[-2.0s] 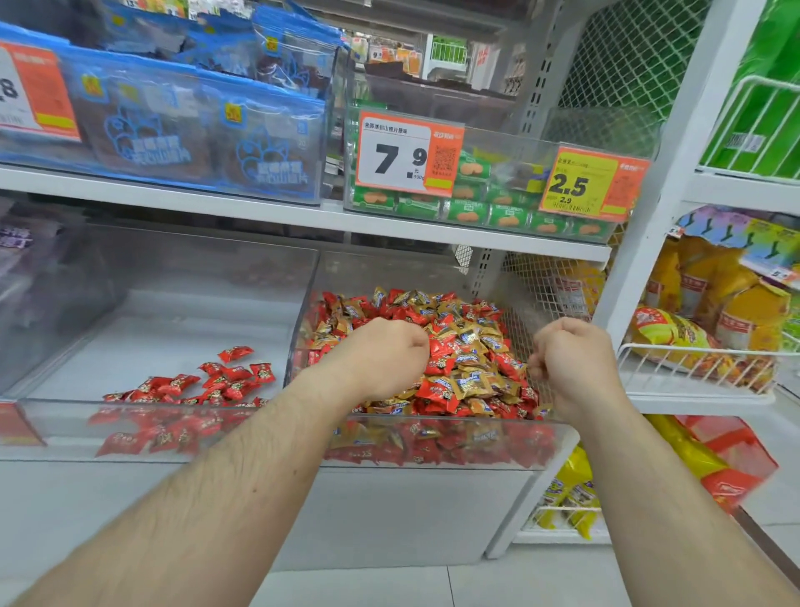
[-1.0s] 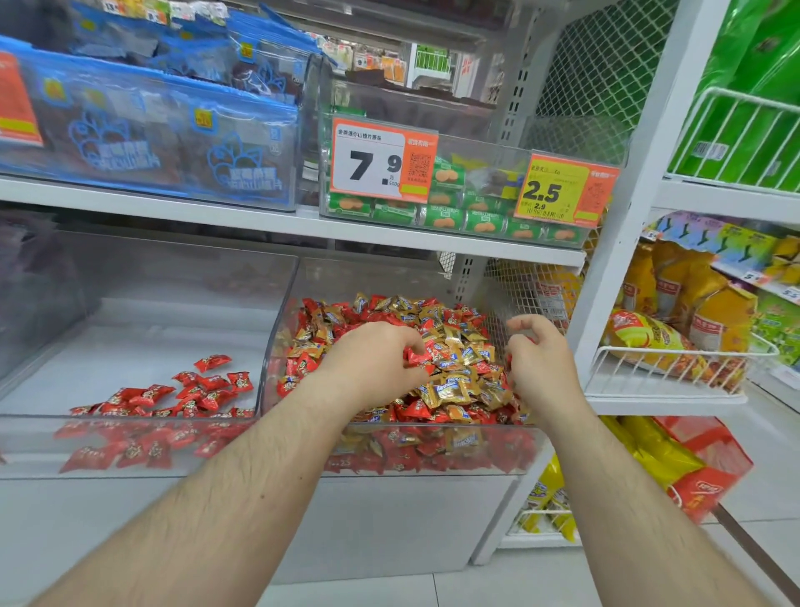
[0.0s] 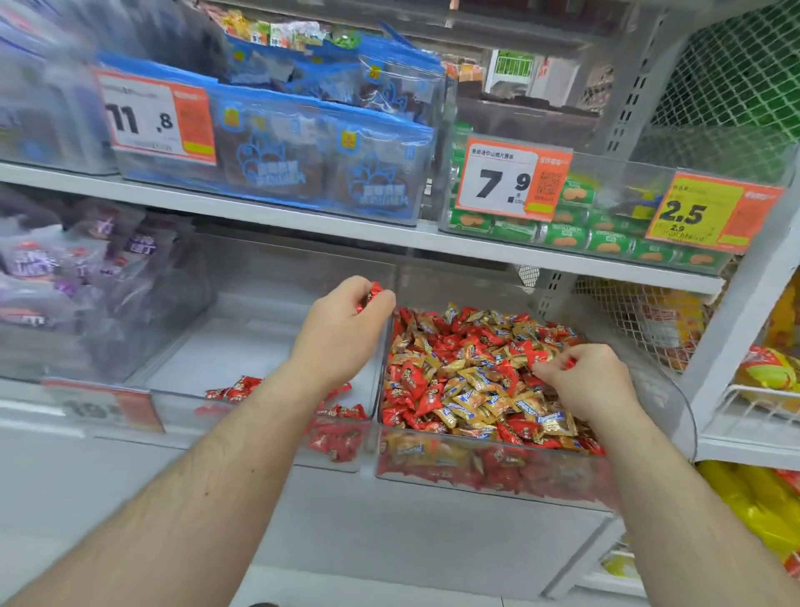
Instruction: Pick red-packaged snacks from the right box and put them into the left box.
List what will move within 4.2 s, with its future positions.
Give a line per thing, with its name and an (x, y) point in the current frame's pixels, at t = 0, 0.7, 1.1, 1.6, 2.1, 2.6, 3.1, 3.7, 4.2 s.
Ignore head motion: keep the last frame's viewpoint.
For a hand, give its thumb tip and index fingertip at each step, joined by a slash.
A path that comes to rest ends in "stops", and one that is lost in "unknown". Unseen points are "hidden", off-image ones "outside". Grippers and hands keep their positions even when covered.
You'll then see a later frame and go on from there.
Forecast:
handful of red candies: (371, 295) (282, 339) hidden hidden hidden hidden hidden hidden hidden
handful of red candies: (545, 359) (325, 359) hidden hidden hidden hidden hidden hidden hidden
left hand: (385, 291)/(375, 317) (283, 346)/(281, 355) (308, 344)/(309, 317) (399, 329)/(383, 301) (395, 330)/(386, 305) (390, 329)/(393, 309) (467, 365)/(488, 357) (496, 389)/(494, 368) (523, 373)/(520, 377)
right hand: (532, 359)/(548, 377) (301, 352)/(318, 360) (321, 344)/(330, 330) (413, 310)/(414, 297) (393, 350)/(410, 356) (451, 357)/(464, 364) (580, 321)/(556, 326) (544, 416)/(538, 371) (614, 391)/(625, 394)

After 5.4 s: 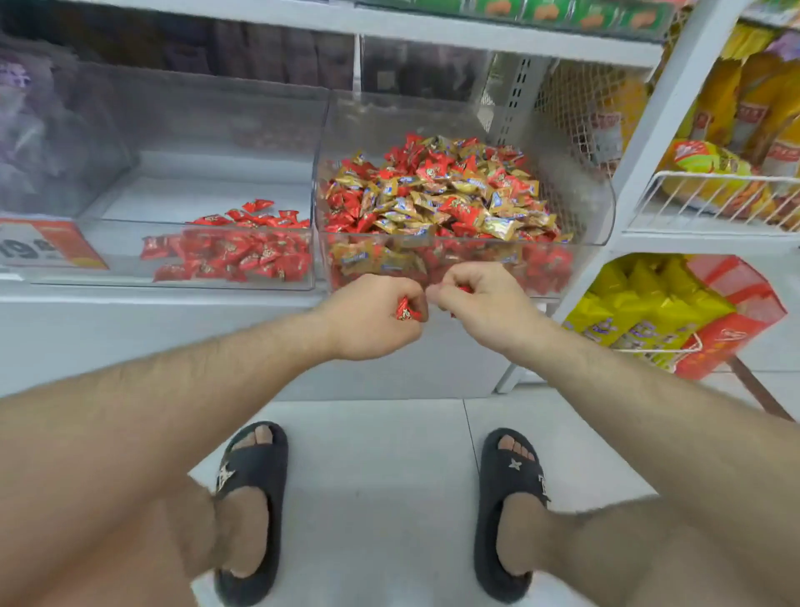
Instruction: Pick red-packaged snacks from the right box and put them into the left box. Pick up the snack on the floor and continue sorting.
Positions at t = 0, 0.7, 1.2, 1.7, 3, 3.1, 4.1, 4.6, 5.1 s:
gold-wrapped candy: hidden outside outside outside (529, 156) hidden hidden hidden hidden
handful of red candies: (406, 309) (407, 517) (409, 525) (398, 500) hidden hidden (353, 92) (220, 171) hidden
handful of red candies: hidden hidden hidden hidden hidden hidden (468, 105) (240, 173) hidden
left hand: (415, 323)/(427, 322) (413, 522)/(416, 531) (414, 528)/(417, 534) (406, 502)/(410, 507) (425, 191)/(455, 186) (434, 171)/(461, 176) (344, 61)/(343, 108) (217, 172)/(221, 169) (294, 135)/(314, 111)
right hand: (425, 291)/(453, 312) (431, 591)/(444, 592) unknown

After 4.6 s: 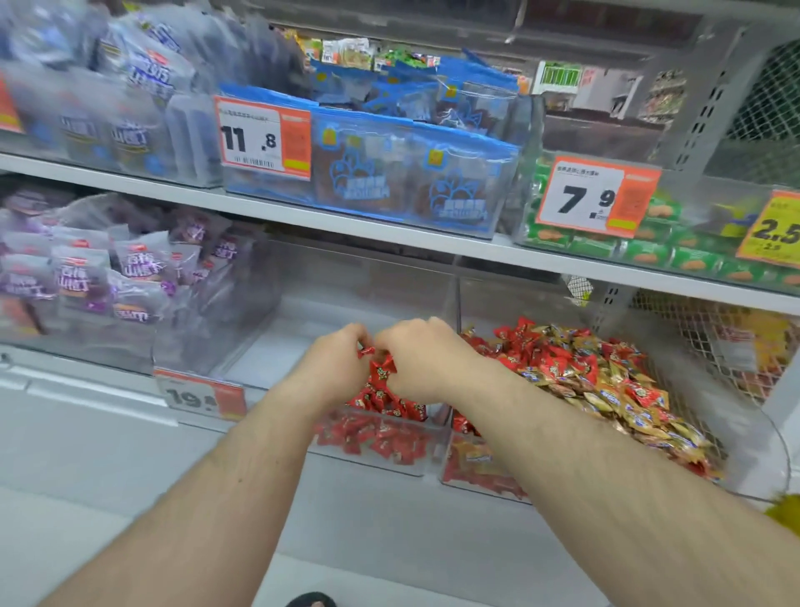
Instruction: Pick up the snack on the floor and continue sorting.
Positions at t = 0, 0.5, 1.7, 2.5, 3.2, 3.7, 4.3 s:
handful of red candies: hidden hidden hidden (585, 368) (582, 437) hidden hidden
left hand: (363, 352)/(366, 350) (447, 344)/(466, 323) (610, 450)/(631, 457) (551, 364)/(595, 369) (593, 447)/(584, 435) (591, 407)/(608, 426) (624, 457)/(613, 433)
right hand: (394, 366)/(382, 362) (555, 335)/(553, 351) (683, 440)/(691, 458) (678, 397)/(671, 399) (607, 460)/(647, 464) (675, 425)/(639, 416) (624, 423)/(632, 429)

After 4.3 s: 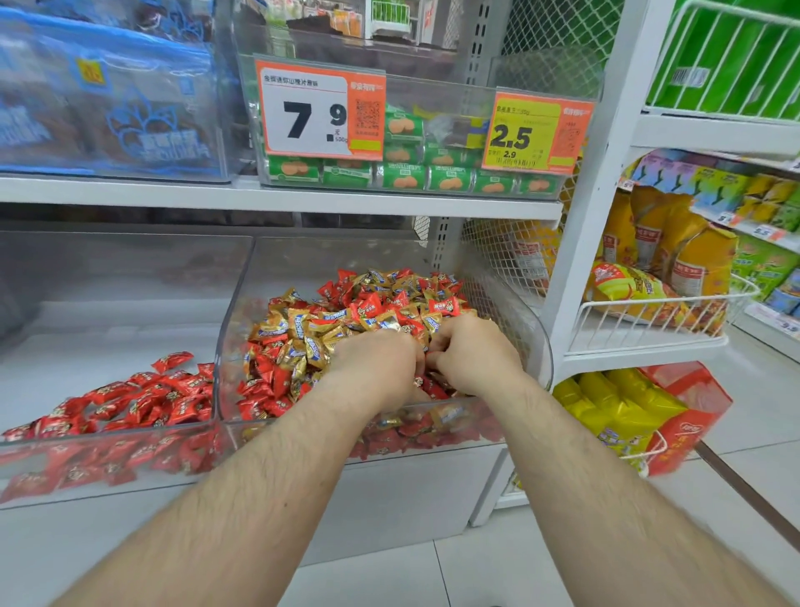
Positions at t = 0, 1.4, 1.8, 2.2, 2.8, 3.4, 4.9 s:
left hand: (430, 390)/(422, 368) (68, 379)/(70, 322) (230, 298)/(218, 281) (234, 307)/(232, 285) (302, 314)/(335, 291) (318, 350)/(316, 353) (303, 335)/(309, 358)
right hand: (431, 356)/(433, 361) (95, 346)/(71, 340) (271, 385)/(244, 392) (288, 409)/(266, 399) (379, 360)/(373, 333) (427, 328)/(416, 322) (414, 314)/(409, 331)

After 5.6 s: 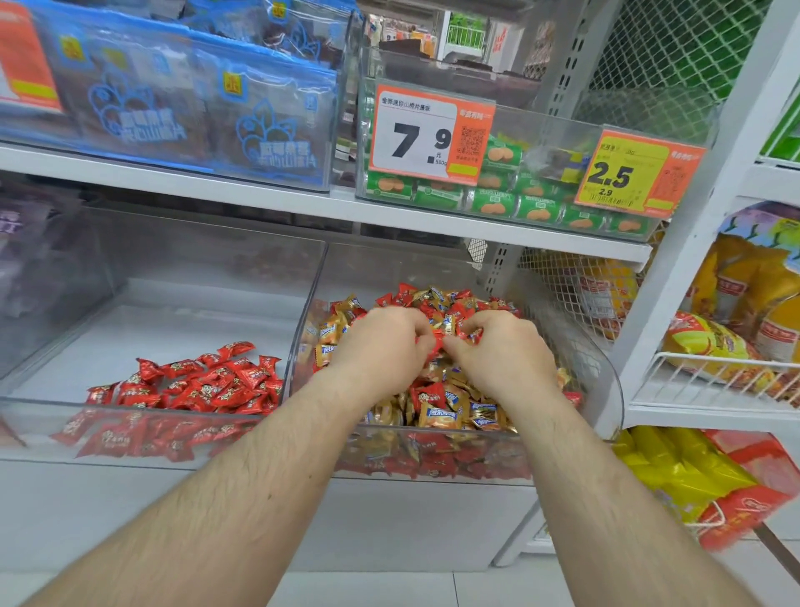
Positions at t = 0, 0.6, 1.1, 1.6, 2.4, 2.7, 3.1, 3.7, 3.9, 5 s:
handful of red candies: (470, 335) (369, 310) hidden hidden hidden hidden hidden hidden hidden hidden
handful of red candies: (435, 340) (243, 306) hidden hidden hidden hidden hidden hidden hidden hidden
left hand: (432, 332)/(431, 348) (242, 285)/(250, 278) (154, 371)/(148, 326) (133, 358)/(149, 363) (323, 299)/(304, 272) (312, 326)/(308, 275) (307, 326)/(306, 274) (357, 315)/(391, 296) (381, 342)/(420, 339) (408, 307)/(421, 315)
right hand: (443, 329)/(460, 324) (353, 306)/(351, 312) (184, 355)/(191, 331) (208, 355)/(206, 352) (382, 281)/(362, 286) (354, 303)/(367, 305) (358, 323)/(362, 328) (440, 312)/(428, 318) (509, 339)/(495, 335) (467, 360)/(471, 348)

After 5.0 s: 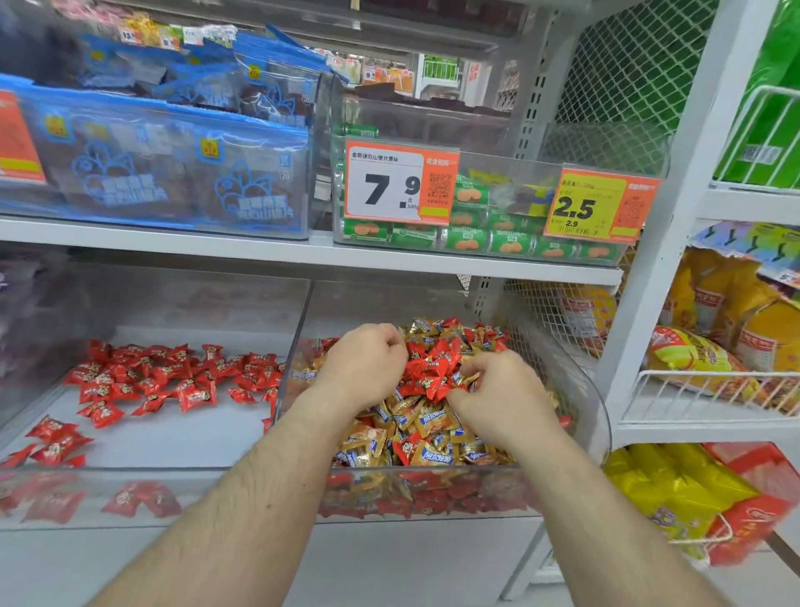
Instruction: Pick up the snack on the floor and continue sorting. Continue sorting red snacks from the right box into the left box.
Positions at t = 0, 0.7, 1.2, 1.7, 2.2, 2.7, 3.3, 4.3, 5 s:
red-wrapped candy: hidden hidden hidden hidden hidden hidden outside outside (360, 606)
handful of red candies: hidden hidden (418, 399) (370, 338) (175, 359) hidden hidden hidden hidden
handful of red candies: hidden (489, 368) (460, 392) (467, 378) (219, 384) hidden hidden hidden hidden
left hand: (392, 343)/(406, 349) (395, 356)/(410, 360) (425, 399)/(428, 382) (393, 337)/(399, 342) (162, 357)/(172, 374) (146, 423)/(191, 394) (367, 555)/(356, 546) outside (355, 555)/(349, 575)
right hand: (453, 392)/(457, 379) (501, 361)/(498, 373) (438, 397)/(437, 372) (439, 385)/(447, 372) (228, 388)/(217, 370) (218, 406)/(210, 392) (378, 558)/(384, 555) outside (347, 583)/(370, 539)

